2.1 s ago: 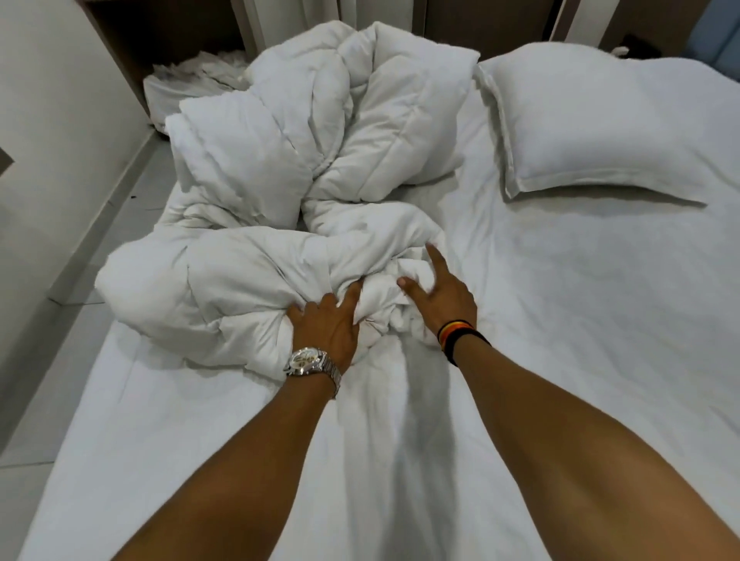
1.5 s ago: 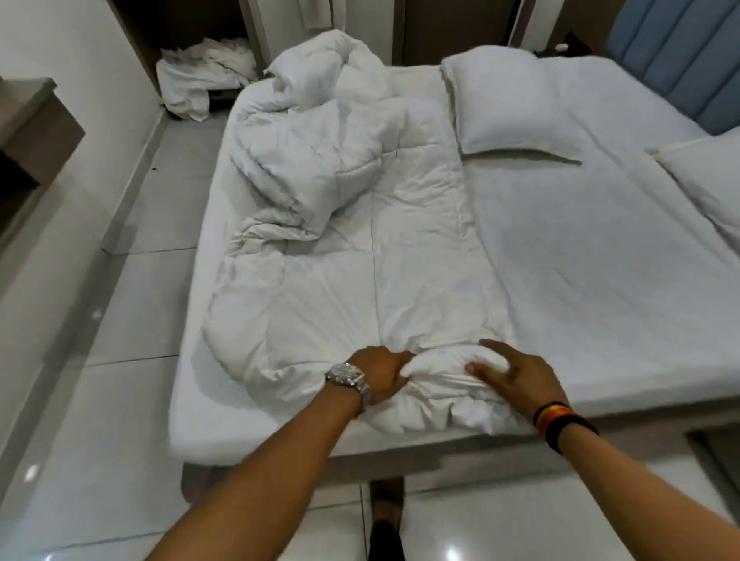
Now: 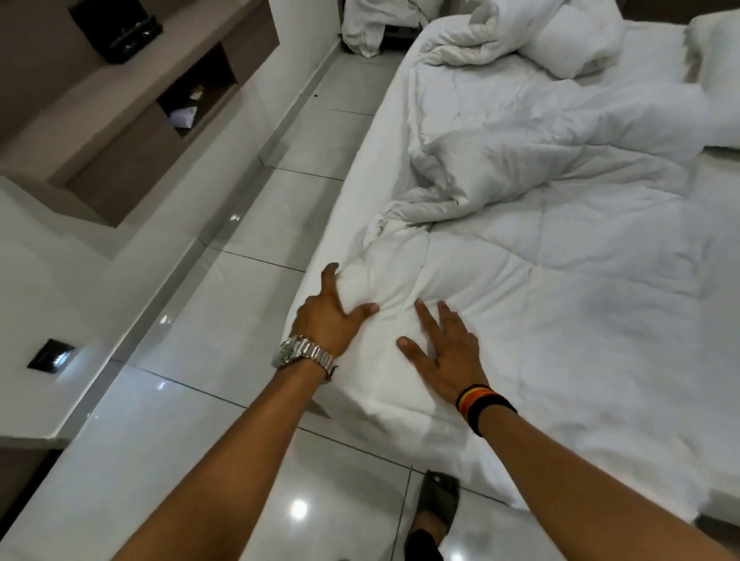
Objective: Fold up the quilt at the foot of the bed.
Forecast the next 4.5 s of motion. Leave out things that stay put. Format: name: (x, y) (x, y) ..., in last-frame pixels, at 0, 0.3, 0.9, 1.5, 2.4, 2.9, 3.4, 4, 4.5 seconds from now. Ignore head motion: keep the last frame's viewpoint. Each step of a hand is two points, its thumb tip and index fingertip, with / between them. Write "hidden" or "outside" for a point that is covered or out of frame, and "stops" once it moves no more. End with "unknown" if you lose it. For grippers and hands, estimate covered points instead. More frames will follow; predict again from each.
white quilt: (532, 220) (480, 250) (503, 244) (523, 262) (499, 260) (487, 214) (441, 191) (434, 139) (493, 142)
left hand: (376, 305)/(334, 264) (277, 377)/(226, 323) (473, 396)/(467, 352) (566, 419)/(559, 376) (354, 317)/(335, 289) (333, 306)/(328, 281) (310, 184)/(310, 158) (363, 113)/(370, 94) (457, 102)/(444, 89)
right hand: (404, 339)/(421, 301) (368, 415)/(384, 371) (562, 417)/(615, 409) (620, 453)/(656, 437) (407, 353)/(430, 321) (388, 313)/(409, 295) (362, 201)/(391, 194) (394, 125)/(423, 119) (438, 126)/(465, 129)

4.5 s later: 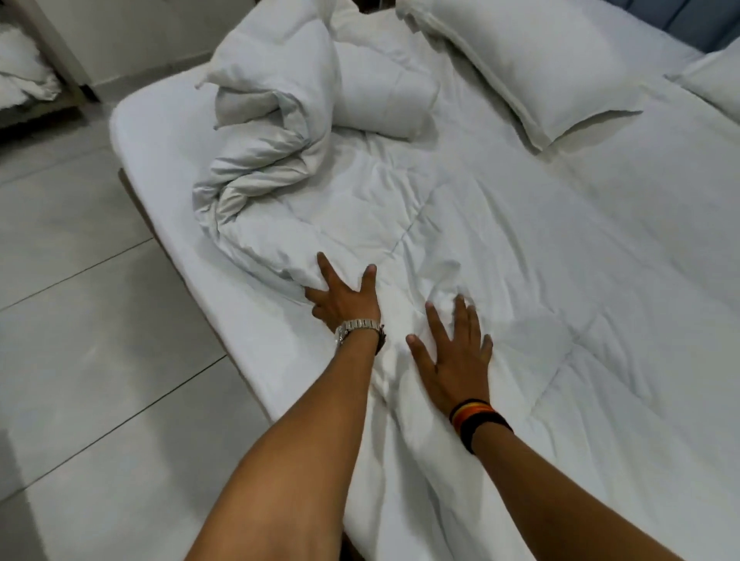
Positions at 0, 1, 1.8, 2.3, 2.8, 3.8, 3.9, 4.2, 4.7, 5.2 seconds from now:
white quilt: (497, 301) (425, 244) (350, 180) (324, 183) (315, 167) (245, 82) (243, 94) (244, 115) (231, 115) (236, 42)
left hand: (374, 267)/(321, 254) (295, 164)/(261, 117) (165, 95)/(120, 68) (257, 136)/(252, 112) (255, 131)/(247, 108) outside (166, 8)/outside (170, 36)/(166, 12) (211, 57)/(230, 48) outside
right hand: (415, 337)/(434, 303) (338, 189)/(368, 170) (288, 168)/(311, 154) (298, 78)/(324, 56) (274, 38)/(298, 19) (205, 23)/(234, 14) (203, 46)/(231, 39) (197, 56)/(230, 56) (197, 74)/(226, 77) (189, 9)/(220, 24)

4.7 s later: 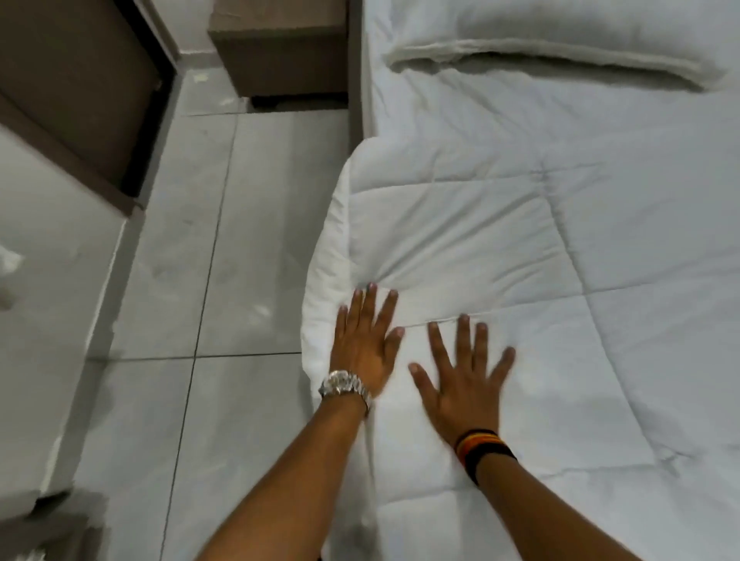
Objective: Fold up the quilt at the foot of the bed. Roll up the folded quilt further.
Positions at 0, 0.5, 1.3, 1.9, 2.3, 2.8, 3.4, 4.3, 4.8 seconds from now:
white quilt: (601, 370) (624, 300) (569, 266) (596, 275) (592, 285) (632, 304) (611, 307) (590, 272) (584, 244)
left hand: (396, 327)/(389, 291) (341, 217)/(338, 179) (348, 147)/(367, 117) (360, 208)/(372, 166) (399, 447)/(449, 437) (402, 426)/(441, 415) (376, 445)/(418, 442) (395, 211)/(401, 163) (366, 164)/(393, 134)
right hand: (417, 366)/(437, 327) (370, 315)/(411, 286) (354, 211)/(392, 205) (394, 488)/(445, 551) (423, 497)/outside (410, 494)/(488, 558) (355, 546)/outside (394, 418)/(436, 511) (319, 492)/(367, 523)

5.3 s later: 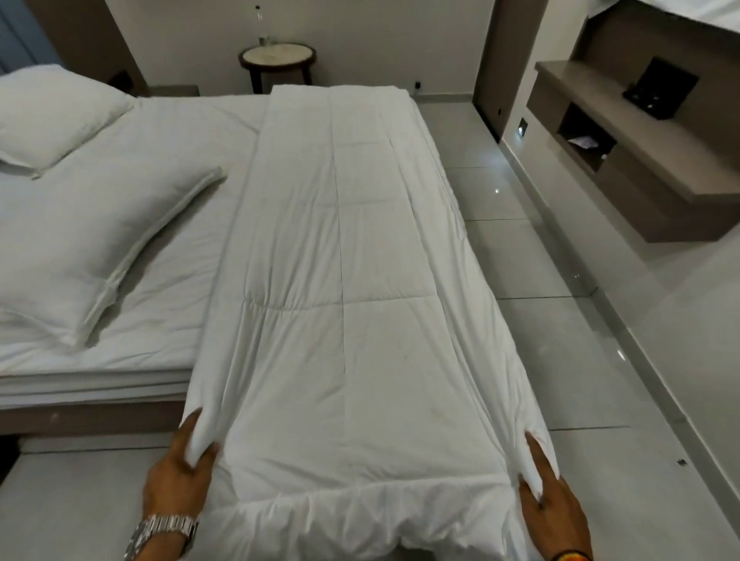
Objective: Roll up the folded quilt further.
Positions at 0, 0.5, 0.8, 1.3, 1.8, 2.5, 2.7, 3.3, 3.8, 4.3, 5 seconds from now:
white quilt: (345, 249) (344, 250) (344, 250) (360, 328) (346, 309) (339, 196) (338, 188) (338, 191) (339, 191) (335, 188) (330, 247)
left hand: (217, 446)/(198, 410) (267, 447)/(242, 431) (276, 446)/(256, 448) (288, 412)/(264, 439) (291, 445)/(251, 470) (250, 254)/(200, 233) (257, 209)/(235, 186) (282, 259)/(267, 251) (263, 268)/(221, 281) (254, 293)/(228, 271) (182, 388)/(126, 372)
right hand: (524, 477)/(532, 429) (453, 425)/(483, 399) (440, 433)/(475, 426) (439, 395)/(476, 421) (435, 419)/(477, 434) (460, 236)/(498, 242) (420, 192)/(444, 186) (411, 258)/(432, 249) (431, 270)/(473, 266) (433, 268)/(466, 256) (462, 357)/(507, 340)

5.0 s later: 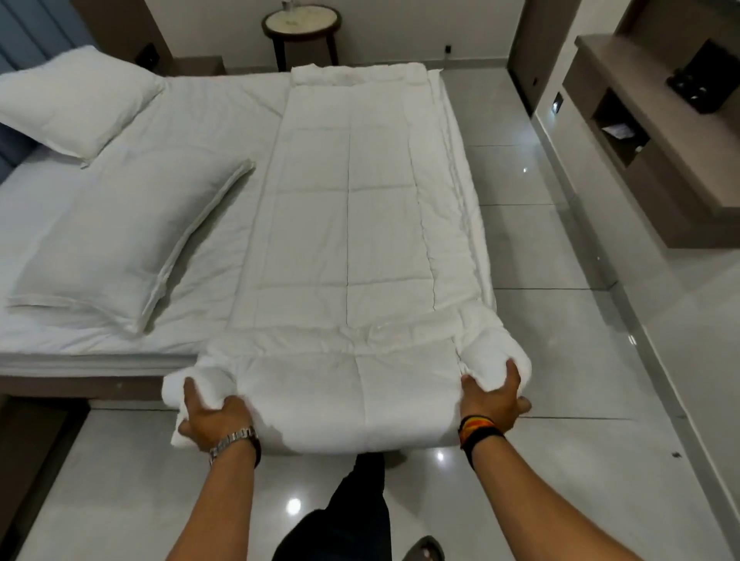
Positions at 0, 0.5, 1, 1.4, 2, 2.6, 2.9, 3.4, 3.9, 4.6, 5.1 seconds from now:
white quilt: (353, 272) (350, 176) (350, 184) (352, 195) (358, 207) (354, 277) (353, 207) (352, 214) (352, 207) (347, 223) (332, 327)
left hand: (233, 390)/(190, 376) (282, 217)/(264, 210) (282, 261)/(256, 269) (286, 251)/(249, 286) (286, 285)/(244, 281) (250, 322)/(195, 312) (265, 213)/(244, 215) (280, 239)/(262, 233) (286, 248)/(246, 269) (272, 282)/(241, 266) (219, 377)/(180, 356)
right hand: (465, 372)/(506, 359) (430, 189)/(451, 182) (418, 249)/(460, 258) (414, 246)/(460, 248) (432, 262)/(474, 253) (453, 308)/(499, 304) (436, 186)/(467, 176) (401, 222)/(421, 214) (419, 241)/(461, 242) (436, 271)/(461, 253) (455, 372)/(487, 353)

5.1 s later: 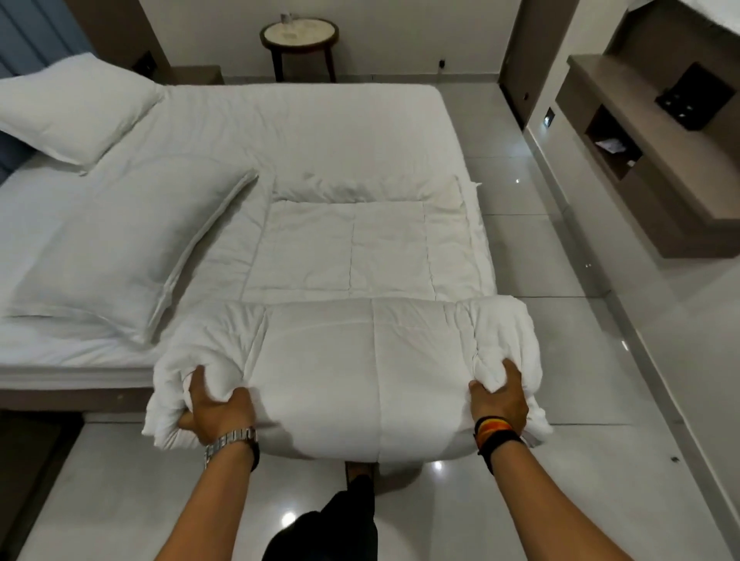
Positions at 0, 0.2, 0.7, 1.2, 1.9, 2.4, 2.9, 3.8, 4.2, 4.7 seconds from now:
white quilt: (353, 335) (358, 295) (363, 237) (361, 243) (356, 233) (355, 237) (356, 315) (361, 252) (357, 244) (367, 240)
left hand: (240, 387)/(201, 367) (246, 296)/(211, 280) (313, 219)/(305, 213) (305, 240)/(294, 233) (281, 243)/(238, 274) (284, 267)/(253, 256) (251, 335)/(220, 323) (317, 226)/(297, 215) (319, 229)/(301, 217) (359, 222)/(340, 209)
right hand: (474, 380)/(504, 360) (473, 287)/(491, 274) (414, 221)/(433, 209) (411, 229)/(429, 223) (414, 238)/(460, 248) (417, 252)/(446, 244) (440, 319)/(475, 307) (394, 206)/(410, 200) (418, 219)/(437, 209) (380, 223)/(389, 204)

